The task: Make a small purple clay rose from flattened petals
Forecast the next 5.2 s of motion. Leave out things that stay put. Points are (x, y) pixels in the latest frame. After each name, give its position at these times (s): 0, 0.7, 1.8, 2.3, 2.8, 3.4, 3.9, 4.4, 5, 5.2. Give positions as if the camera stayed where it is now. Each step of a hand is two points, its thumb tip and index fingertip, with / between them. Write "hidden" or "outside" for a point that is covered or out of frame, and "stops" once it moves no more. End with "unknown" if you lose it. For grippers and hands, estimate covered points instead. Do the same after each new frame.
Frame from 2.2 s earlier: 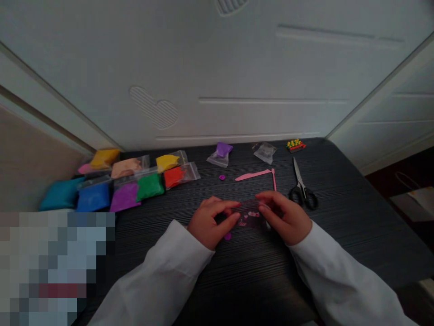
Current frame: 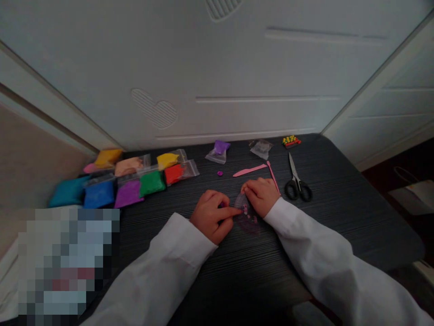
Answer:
left hand: (231, 215)/(243, 212) (234, 219)/(244, 213) (201, 195)/(210, 193) (197, 191)/(203, 190) stops
right hand: (246, 189)/(242, 195) (245, 197)/(243, 186) (245, 210)/(243, 189) (244, 211)/(242, 186) (246, 205)/(244, 184) (246, 212)/(243, 183) (246, 212)/(243, 185) stops

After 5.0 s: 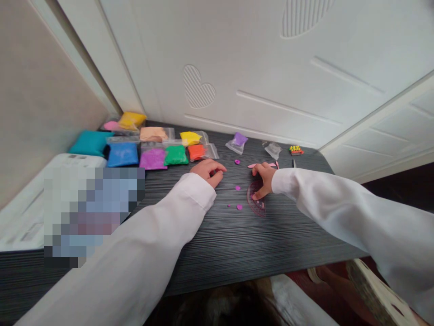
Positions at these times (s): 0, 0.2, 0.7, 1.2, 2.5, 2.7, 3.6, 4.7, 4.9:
clear pink plastic protractor: (256, 198) (255, 198) (256, 200) (257, 198) (256, 197) (255, 196) (258, 199) (238, 176) (240, 172)
purple clay petal: hidden hidden hidden hidden (255, 196) (255, 197) (258, 197) (236, 180) (236, 175)
right hand: (254, 200)/(255, 176) (253, 200)/(254, 177) (254, 200)/(253, 177) (256, 199)/(254, 177) (262, 215)/(253, 184) (262, 214)/(252, 181) (267, 219)/(253, 184) (256, 179)/(249, 177) (264, 176)/(255, 169)

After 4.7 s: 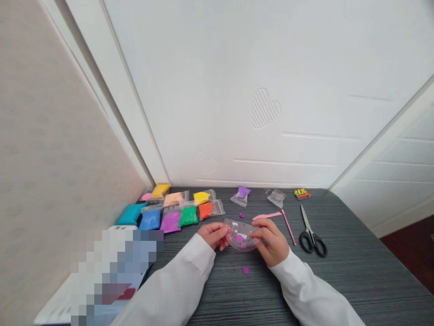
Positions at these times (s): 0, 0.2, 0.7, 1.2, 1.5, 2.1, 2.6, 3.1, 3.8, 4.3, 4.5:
clear pink plastic protractor: (241, 235) (243, 230) (246, 227) (243, 226) (243, 225) (243, 224) (245, 225) stops
purple clay petal: (239, 238) (239, 233) (245, 231) (246, 232) stops
left hand: (230, 228)/(232, 232) (230, 225)/(230, 228) (234, 233)/(233, 230) (236, 238)/(234, 233) (237, 239)/(235, 234) (237, 241)/(234, 234) (238, 242)/(236, 234) (239, 243)/(237, 236) stops
right hand: (258, 236)/(250, 235) (266, 232)/(255, 226) (250, 239)/(249, 227) (250, 239)/(246, 228) (250, 238)/(246, 229) (251, 239)/(246, 229) (253, 237)/(248, 230) stops

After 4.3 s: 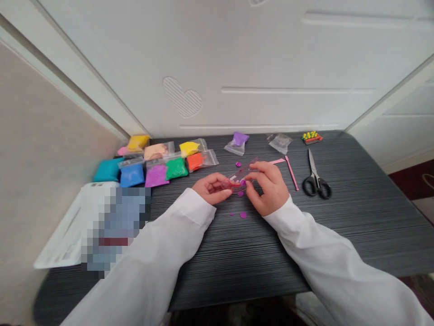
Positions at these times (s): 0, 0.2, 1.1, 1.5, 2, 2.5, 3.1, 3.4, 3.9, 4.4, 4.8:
left hand: (233, 194)/(231, 186) (233, 193)/(231, 186) (233, 194)/(231, 187) (233, 193)/(231, 186) (234, 193)/(231, 186) (232, 192)/(231, 185) (233, 192)/(231, 185) (233, 190)/(230, 184) (233, 190)/(230, 184) (232, 188)/(231, 182) (229, 184)/(225, 178)

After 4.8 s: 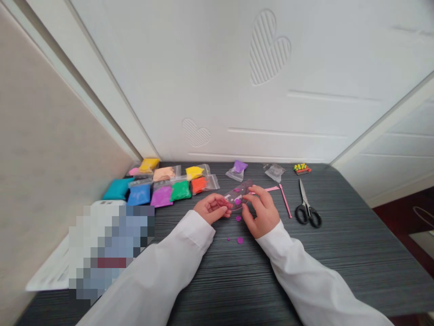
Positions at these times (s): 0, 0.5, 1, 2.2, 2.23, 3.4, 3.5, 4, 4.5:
clear pink plastic protractor: (237, 196) (234, 203) (232, 199) (236, 201) (236, 202) (236, 201) (235, 200) (227, 195) (228, 195)
purple clay petal: (238, 201) (233, 211) hidden (238, 212) (238, 212) (236, 213) (239, 209) (247, 215) (247, 215)
left hand: (230, 209)/(227, 203) (231, 214)/(230, 210) (233, 210)/(233, 206) (235, 216)/(239, 210) (235, 215)/(239, 210) (233, 213)/(236, 207) (231, 211)/(234, 206) (227, 205)/(227, 200) (228, 205)/(228, 201)
right hand: (246, 207)/(244, 198) (245, 211)/(241, 200) (243, 212)/(238, 201) (243, 212)/(240, 208) (243, 212)/(240, 209) (243, 214)/(240, 211) (245, 213)/(242, 210) (252, 213)/(251, 214) (255, 215)/(248, 215)

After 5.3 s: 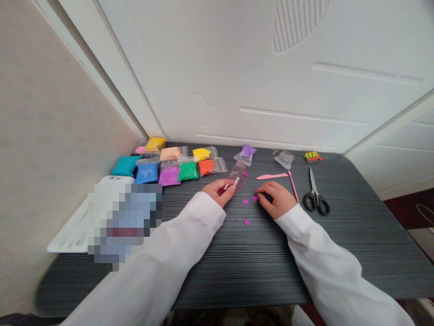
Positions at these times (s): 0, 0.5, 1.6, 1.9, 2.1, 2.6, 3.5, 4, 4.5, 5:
clear pink plastic protractor: (237, 177) (237, 178) (270, 177) (283, 167) (287, 167) (286, 166) (280, 224) (272, 215) (268, 209) (266, 221)
left hand: (236, 187)/(235, 183) (235, 187)/(235, 183) (241, 211)/(239, 200) (234, 222)/(238, 216) (238, 219)/(240, 216) (268, 219)/(266, 214) (262, 217)/(272, 215) (254, 206)/(256, 189) (255, 207)/(258, 198) (260, 217)/(264, 208)
right hand: (261, 196)/(256, 193) (256, 198)/(259, 193) (281, 177)/(280, 176) (299, 170)/(300, 168) (303, 169)/(303, 168) (303, 167)/(301, 165) (284, 211)/(279, 196) (275, 202)/(271, 198) (277, 203)/(272, 201) (273, 204)/(267, 207)

